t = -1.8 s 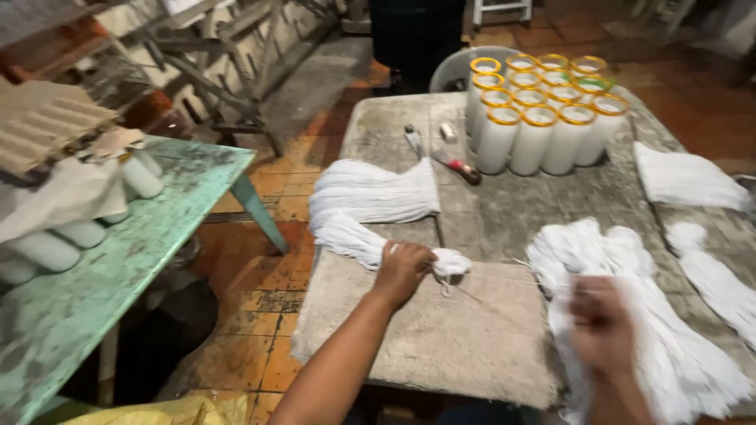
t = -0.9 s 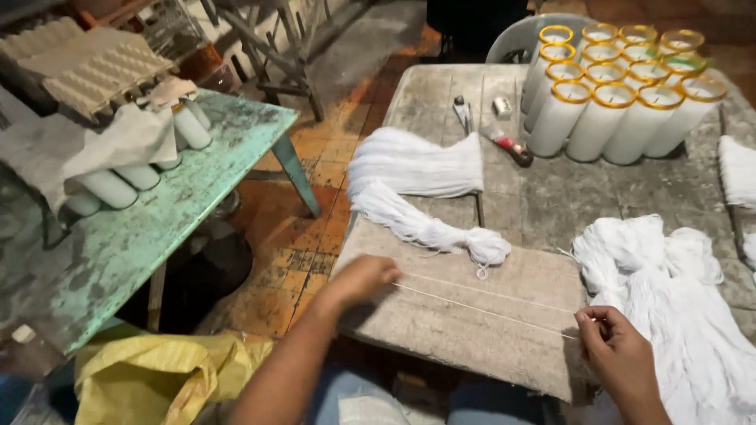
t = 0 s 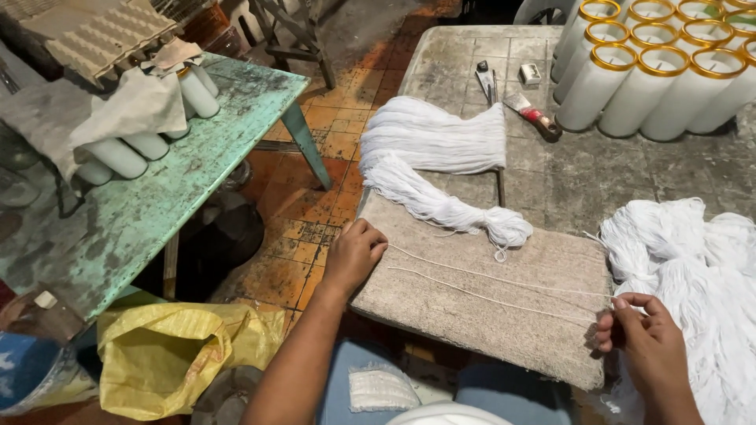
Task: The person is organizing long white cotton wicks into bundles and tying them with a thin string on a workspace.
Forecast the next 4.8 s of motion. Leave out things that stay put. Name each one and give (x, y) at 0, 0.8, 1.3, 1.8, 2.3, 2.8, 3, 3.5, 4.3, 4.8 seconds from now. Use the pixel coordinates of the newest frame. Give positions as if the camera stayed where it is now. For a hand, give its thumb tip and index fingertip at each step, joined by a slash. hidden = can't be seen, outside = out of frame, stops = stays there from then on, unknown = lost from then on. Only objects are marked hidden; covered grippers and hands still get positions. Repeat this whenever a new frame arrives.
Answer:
white cotton wick strand: (496, 287) (522, 283) (476, 287) (479, 298) (502, 292) (497, 291) (505, 293) (588, 308) (568, 335) (588, 348)
white cotton wick strand: hidden hidden hidden hidden hidden hidden hidden hidden (503, 252) (543, 248)
left hand: (385, 245)/(383, 245) (390, 270)/(389, 264) (515, 315)/(525, 300) (516, 312)/(515, 306) (504, 292)/(504, 287) (509, 296)/(507, 295) (506, 297)/(505, 292) (520, 327)/(519, 325) (492, 246)/(496, 241) (506, 240)/(492, 212)
right hand: (618, 301)/(616, 306) (671, 298)/(703, 289) (515, 318)/(524, 289) (509, 294)/(497, 306) (516, 299)/(510, 297) (519, 296)/(519, 293) (551, 289)/(542, 300) (629, 286)/(663, 241) (502, 258)/(504, 255) (568, 252)/(566, 248)

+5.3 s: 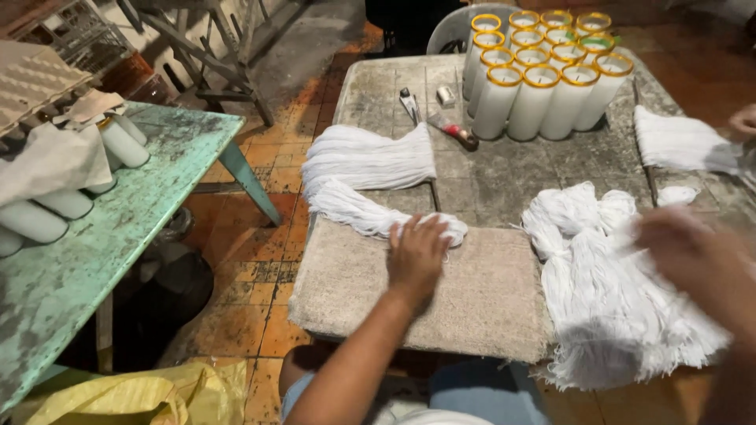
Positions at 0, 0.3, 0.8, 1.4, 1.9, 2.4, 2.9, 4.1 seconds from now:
white cotton wick strand: (534, 340) (538, 352) (499, 341) (508, 343) (506, 341) (506, 340) (535, 334) hidden
white cotton wick strand: (543, 234) (496, 296) (444, 283) (442, 285) (445, 285) (440, 288) (460, 274) (412, 286)
left hand: (452, 238)/(453, 225) (497, 272)/(503, 267) (387, 278)/(387, 287) (340, 274)/(335, 279) (351, 274)/(348, 273) (345, 294)/(343, 293) (344, 293)/(342, 293) (457, 318)/(457, 313)
right hand: (656, 236)/(642, 231) (512, 269)/(505, 257) (502, 274)/(496, 276) (535, 273)/(535, 277) (536, 272)/(537, 282) (532, 272)/(534, 281) (575, 263)/(575, 264) (441, 313)/(437, 314)

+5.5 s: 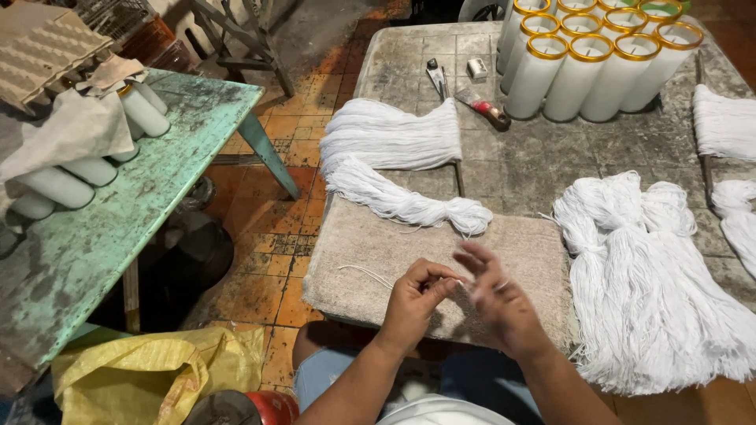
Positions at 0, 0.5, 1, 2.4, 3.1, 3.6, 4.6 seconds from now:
white cotton wick strand: (443, 281) (527, 281) hidden hidden hidden hidden hidden
left hand: (458, 282)/(457, 278) (475, 308)/(468, 309) (447, 221)/(454, 213) (449, 218)/(452, 202) (463, 227)/(458, 224) (460, 227)/(458, 224) (469, 235)/(465, 229)
right hand: (475, 298)/(476, 305) (594, 237)/(557, 209) (606, 229)/(584, 219) (475, 225)/(474, 224) (468, 232)/(468, 229) stops

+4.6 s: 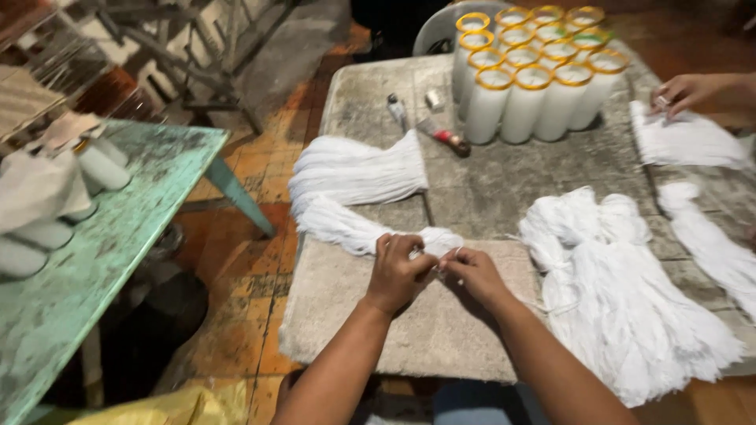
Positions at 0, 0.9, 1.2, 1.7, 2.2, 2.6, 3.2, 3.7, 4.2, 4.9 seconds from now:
white cotton wick strand: (438, 268) (447, 259) (469, 258) (619, 249) (490, 314) (445, 311) (431, 326) (444, 327) (449, 334) (424, 344)
left hand: (436, 269)/(432, 265) (433, 266)/(437, 255) (432, 260)/(432, 233) (435, 263)/(434, 242) (474, 309)/(480, 316) (375, 304)/(372, 311) (320, 305)/(319, 306) (335, 307)/(337, 304) (354, 321)/(354, 322) (320, 349)/(318, 348)
right hand: (437, 265)/(436, 264) (451, 253)/(452, 256) (478, 247)/(473, 250) outside (514, 307)/(508, 313) (527, 306)/(523, 316) (539, 301)/(536, 306) (551, 296)/(548, 301) (555, 286)/(549, 273) (511, 296)/(500, 292)

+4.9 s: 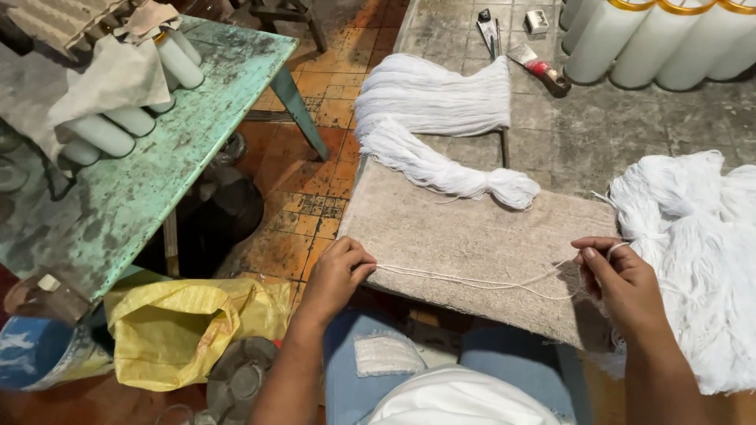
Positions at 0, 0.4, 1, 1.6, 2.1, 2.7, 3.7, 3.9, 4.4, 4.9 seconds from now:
white cotton wick strand: hidden hidden hidden (638, 312) (613, 313) (619, 312) hidden hidden hidden hidden
white cotton wick strand: (478, 281) (497, 263) (488, 244) (464, 246) (501, 249) (520, 252) (566, 256) (596, 256) hidden hidden
left hand: (373, 266)/(371, 265) (372, 263)/(369, 263) (388, 215)/(387, 204) (522, 261)/(517, 257) (512, 249)/(511, 245) (520, 257)/(518, 256) (531, 273)/(527, 275) (510, 269)/(504, 269) (494, 179)/(502, 170) (491, 192)/(504, 175)
right hand: (588, 252)/(575, 246) (638, 246)/(631, 230) (592, 254)/(611, 222) (535, 264)/(557, 233) (515, 258)/(516, 260) (529, 257)/(533, 251) (568, 271)/(582, 189) outside (537, 205)/(542, 201) (572, 208)/(568, 209)

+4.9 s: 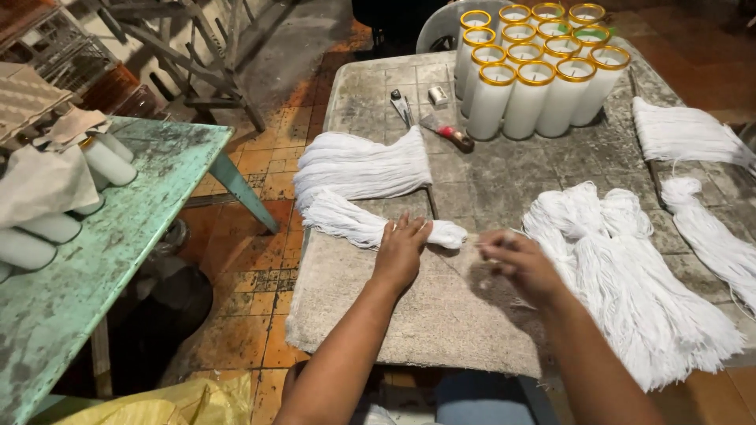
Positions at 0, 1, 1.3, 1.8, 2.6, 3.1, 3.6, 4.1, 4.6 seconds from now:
white cotton wick strand: (471, 242) (473, 280) (446, 291) (448, 291) (456, 285) (456, 289) (449, 300) (446, 303) (453, 302)
left hand: (423, 243)/(432, 225) (410, 277)/(406, 287) (318, 273)/(318, 273) (346, 270)/(345, 265) (347, 295)/(346, 293) (354, 289)/(353, 284) (458, 305)/(458, 299) (460, 312)/(459, 307) (452, 305)/(450, 304)
right hand: (488, 247)/(486, 248) (547, 278)/(545, 279) (548, 287)/(548, 292) (551, 283)/(546, 289) (579, 280)/(583, 266) (567, 280)/(585, 251) (463, 301)/(482, 259) (452, 308)/(448, 308) (460, 296)/(457, 300)

